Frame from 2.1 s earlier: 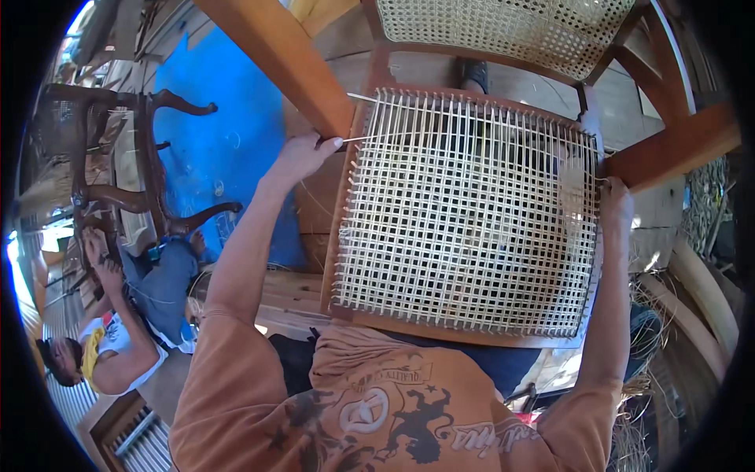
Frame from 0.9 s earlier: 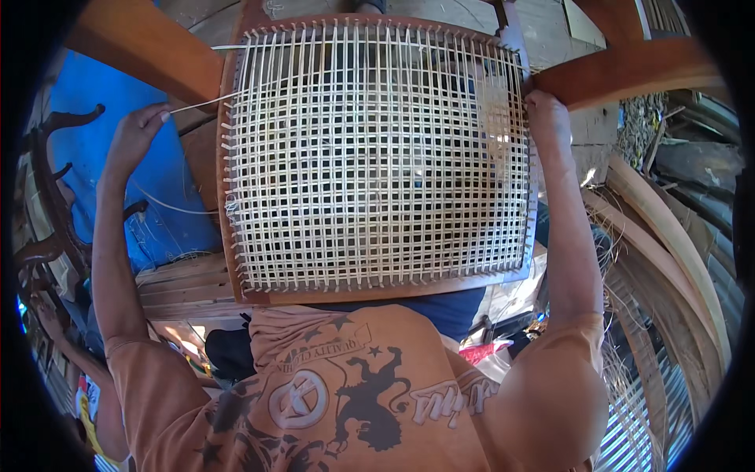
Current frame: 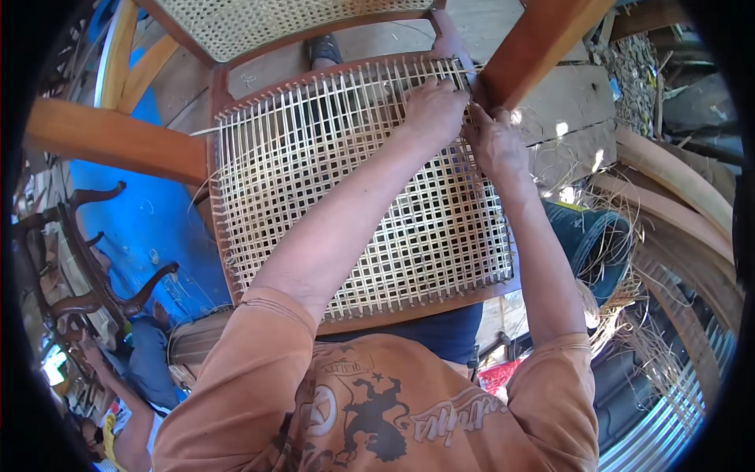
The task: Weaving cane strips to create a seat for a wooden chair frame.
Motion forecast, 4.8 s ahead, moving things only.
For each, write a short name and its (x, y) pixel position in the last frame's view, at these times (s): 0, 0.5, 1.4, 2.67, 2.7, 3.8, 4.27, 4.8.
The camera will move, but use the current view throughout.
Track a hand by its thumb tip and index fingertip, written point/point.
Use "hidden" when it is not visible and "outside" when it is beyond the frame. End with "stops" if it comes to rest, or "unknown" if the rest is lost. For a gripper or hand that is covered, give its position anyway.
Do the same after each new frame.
left hand: (452, 113)/(460, 102) (456, 113)/(461, 106) (413, 107)/(424, 95) (441, 123)/(438, 111) (442, 129)/(437, 113) (468, 143)/(452, 115) (470, 132)/(458, 115) (454, 111)/(454, 106)
right hand: (468, 129)/(477, 107) (472, 126)/(483, 101) (457, 105)/(447, 95) (475, 111)/(457, 84) (477, 110)/(460, 83) (490, 112)/(482, 86) (495, 113)/(489, 91) (501, 116)/(494, 100)

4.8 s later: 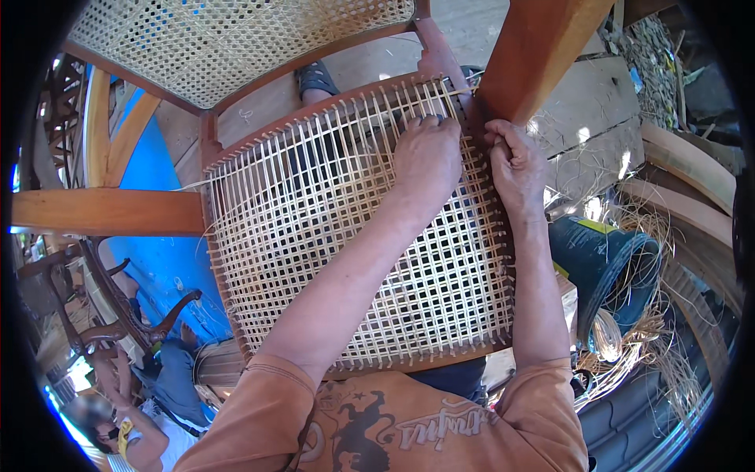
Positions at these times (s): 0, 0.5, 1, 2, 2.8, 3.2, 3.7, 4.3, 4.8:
long thin cane strip: (321, 175) (321, 178) (298, 170) stops
small wooden peg: hidden hidden hidden (519, 402) (453, 396) (447, 384) (450, 384) (440, 373) (417, 346)
left hand: (448, 142)/(449, 136) (451, 144)/(452, 138) (434, 249)/(432, 212) (448, 411)/(456, 396) (454, 387)/(455, 384) (437, 385)/(437, 381) (441, 392)/(421, 393) (429, 383)/(424, 381) (404, 350)/(393, 351)
right hand: (503, 143)/(493, 125) (492, 152)/(472, 129) (606, 323)/(610, 310) (512, 405)/(509, 402) (490, 395)/(495, 378) (459, 388)/(461, 385) (454, 381)/(453, 379) (445, 374)/(441, 364) (416, 346)/(415, 337)

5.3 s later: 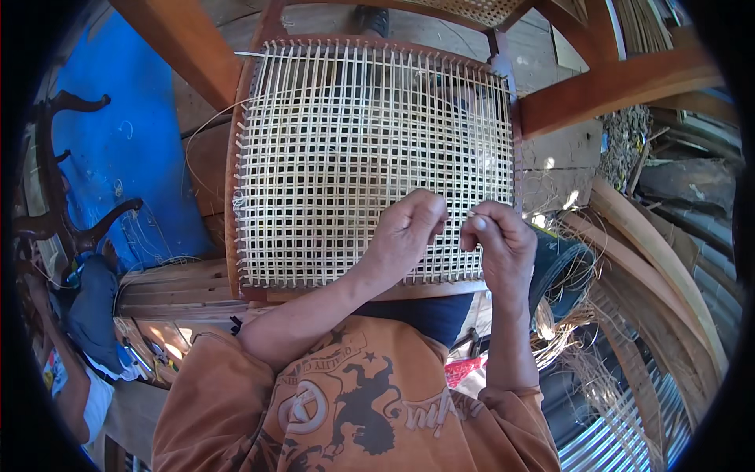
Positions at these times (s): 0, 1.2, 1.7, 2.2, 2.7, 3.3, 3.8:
small wooden peg: (470, 214) (528, 130) (519, 133) hidden hidden hidden hidden
left hand: (435, 199)/(440, 226) (446, 224)/(445, 220) (449, 219)/(443, 224) (452, 217)/(444, 223) (455, 224)/(441, 224) (452, 231)/(444, 217) (437, 210)/(435, 201)
right hand: (476, 220)/(470, 219) (542, 131)/(539, 136) (522, 132)/(523, 140) (521, 129)/(523, 130) (522, 130)/(522, 132) (517, 125)/(517, 129) (527, 338)/(525, 335)

